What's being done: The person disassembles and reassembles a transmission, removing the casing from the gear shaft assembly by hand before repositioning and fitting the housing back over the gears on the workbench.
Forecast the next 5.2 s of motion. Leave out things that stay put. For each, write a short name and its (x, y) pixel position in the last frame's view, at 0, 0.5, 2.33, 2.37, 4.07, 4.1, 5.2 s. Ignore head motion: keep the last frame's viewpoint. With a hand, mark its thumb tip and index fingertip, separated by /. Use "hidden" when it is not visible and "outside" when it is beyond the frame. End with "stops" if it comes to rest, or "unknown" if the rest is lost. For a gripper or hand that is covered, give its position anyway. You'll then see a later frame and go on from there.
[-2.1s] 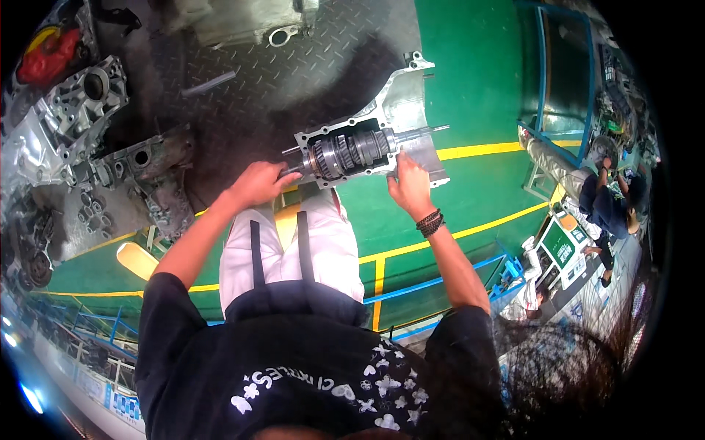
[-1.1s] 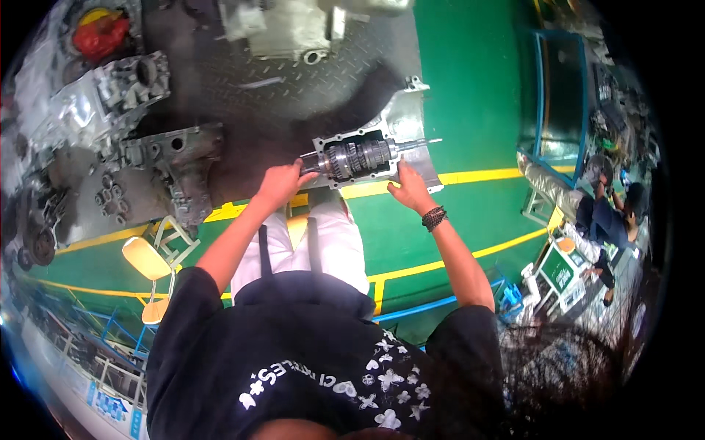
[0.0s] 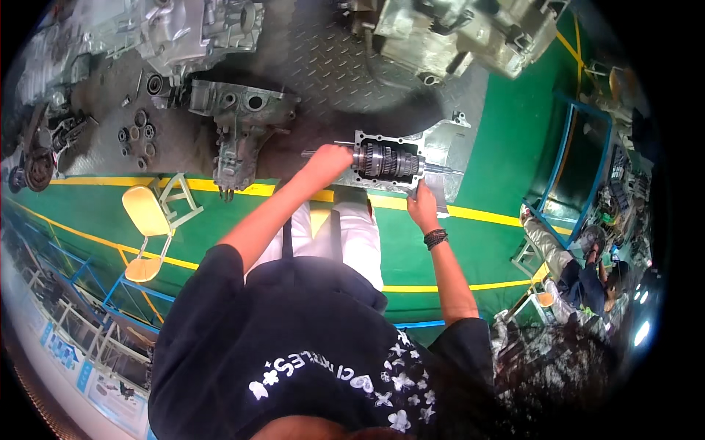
gray metal transmission casing half with fittings: (242, 126) (242, 126) (265, 189) (281, 187) (422, 164) (422, 164) (424, 173)
silver transmission casing half with gear cavity: (421, 158) (427, 157) (443, 159) stops
left hand: (341, 159)/(344, 159) (348, 159)/(354, 151) (204, 197)/(210, 196) (215, 195)/(218, 193) (342, 169)/(333, 163) (342, 169)/(333, 163) (342, 159)/(328, 151)
right hand: (410, 195)/(420, 176) (406, 193)/(420, 178) (333, 176)/(337, 182) (363, 185)/(360, 191) (489, 204)/(478, 200) (489, 204)/(478, 200) (488, 194)/(474, 194)

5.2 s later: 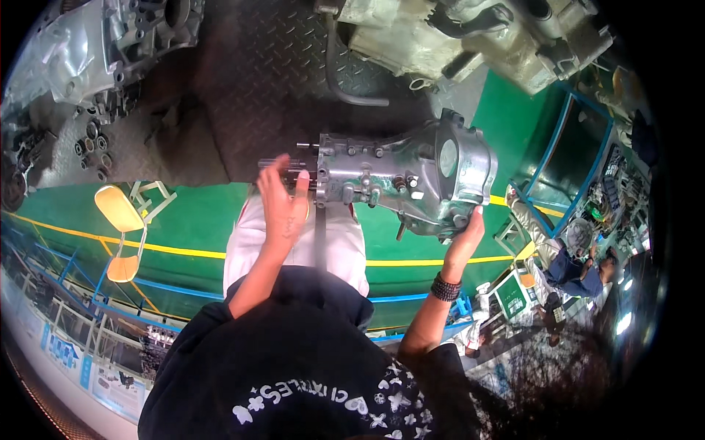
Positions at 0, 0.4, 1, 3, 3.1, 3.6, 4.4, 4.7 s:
gray metal transmission casing half with fittings: (405, 176) (402, 170) (405, 176) (438, 203) stops
left hand: (306, 169)/(290, 157) (336, 132)/(327, 114) (340, 128)/(330, 112) (344, 137)/(333, 110) (378, 148)/(369, 122) (340, 117)/(324, 110) (255, 91)/(253, 83) (210, 100)/(213, 95)
right hand: (478, 205)/(461, 200) (490, 160)/(480, 170) (489, 158)/(484, 163) (475, 195)/(467, 177) (421, 225)/(413, 221) (400, 214)/(399, 201) (364, 201)/(361, 196) (359, 205)/(362, 201)

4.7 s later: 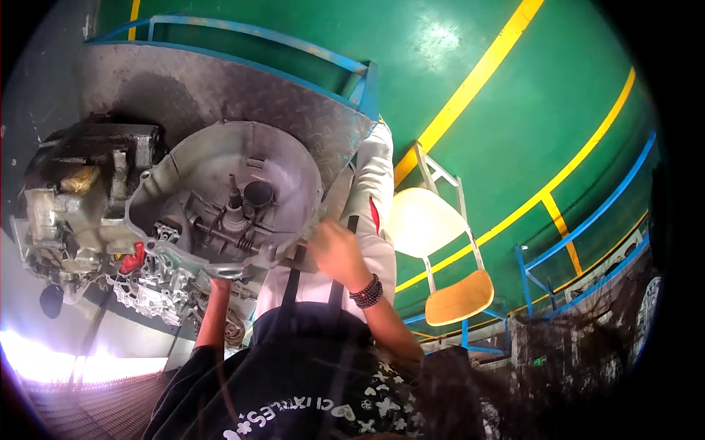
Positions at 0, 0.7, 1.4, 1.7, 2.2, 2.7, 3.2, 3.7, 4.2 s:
gray metal transmission casing half with fittings: (215, 255) (215, 255) (215, 255) (215, 255) (215, 255) (215, 255) (215, 255) (215, 255) (236, 226)
left hand: (209, 259)/(217, 247) (221, 259)/(226, 247) (219, 237)/(221, 225) (222, 244)/(223, 231) (238, 230)/(231, 214) (226, 232)/(220, 222) (223, 234)/(203, 216) (236, 257)/(218, 237) (243, 261)/(230, 236)
right hand: (308, 240)/(315, 229) (287, 279)/(283, 270) (263, 277)/(263, 261) (262, 279)/(263, 264) (274, 263)/(274, 247) (309, 220)/(315, 207) (322, 223)/(329, 204) (316, 214)/(319, 200) (212, 240)/(212, 237)

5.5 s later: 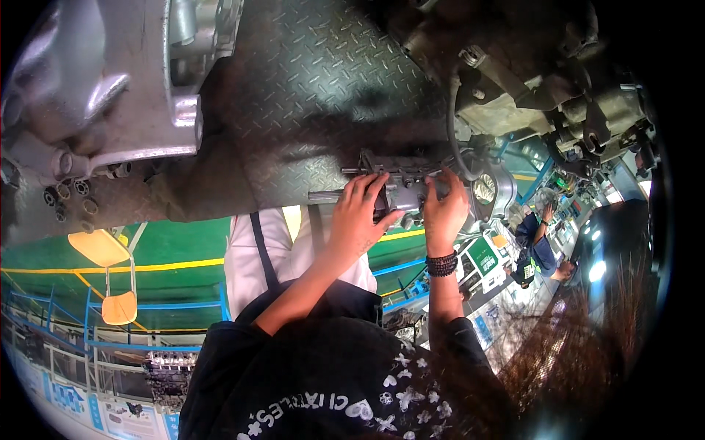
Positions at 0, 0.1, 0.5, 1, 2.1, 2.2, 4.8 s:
gray metal transmission casing half with fittings: (424, 189) (424, 189) (421, 185) (449, 195) (455, 219) stops
left hand: (400, 211)/(385, 171) (399, 210)/(384, 171) (400, 209)/(384, 170) (385, 197)/(378, 164) (354, 142)/(349, 113) (351, 139)/(345, 111) (459, 251)/(447, 235)
right hand: (432, 179)/(439, 170) (436, 179)/(443, 169) (428, 180)/(437, 166) (407, 173)/(408, 169) (425, 248)/(429, 241) (427, 248)/(431, 241) (431, 207)/(431, 201)

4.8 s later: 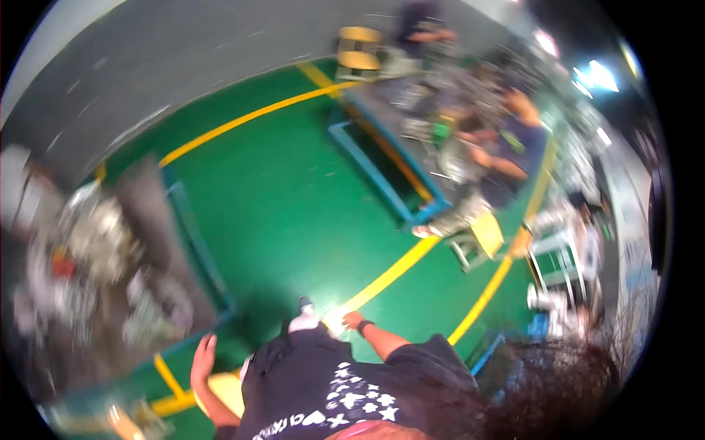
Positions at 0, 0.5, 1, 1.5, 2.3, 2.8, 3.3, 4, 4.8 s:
gray metal transmission casing half with fittings: (154, 313) (154, 313) (154, 313) (158, 308) (169, 310) (169, 310) (175, 309) (187, 311) (185, 311)
left hand: (214, 337)/(212, 333) (197, 401)/(205, 395) (197, 425)/(202, 418) (172, 402)/(179, 396) (149, 342)/(148, 338) (149, 342)/(151, 338) (148, 342)/(148, 338) (155, 343)/(154, 341) (148, 339)/(144, 330)
right hand: (347, 326)/(342, 321) (257, 305)/(261, 303) (186, 294)/(187, 290) (185, 298)/(192, 300) (202, 288)/(202, 284) (193, 298)/(194, 294) unknown

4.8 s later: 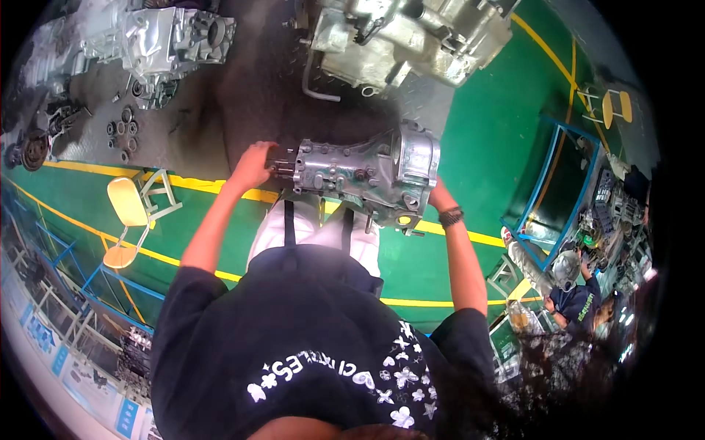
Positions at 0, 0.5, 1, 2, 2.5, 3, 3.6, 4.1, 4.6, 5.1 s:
gray metal transmission casing half with fittings: (369, 174) (366, 168) (366, 166) (392, 222) (212, 206) (201, 171) (217, 149) (209, 147) stops
left hand: (272, 163)/(275, 146) (296, 156)/(285, 150) (303, 151)/(281, 153) (315, 211)/(295, 194) (182, 240)/(182, 238) (197, 219)/(200, 221) (211, 200)/(213, 202) (199, 202)/(206, 207) stops

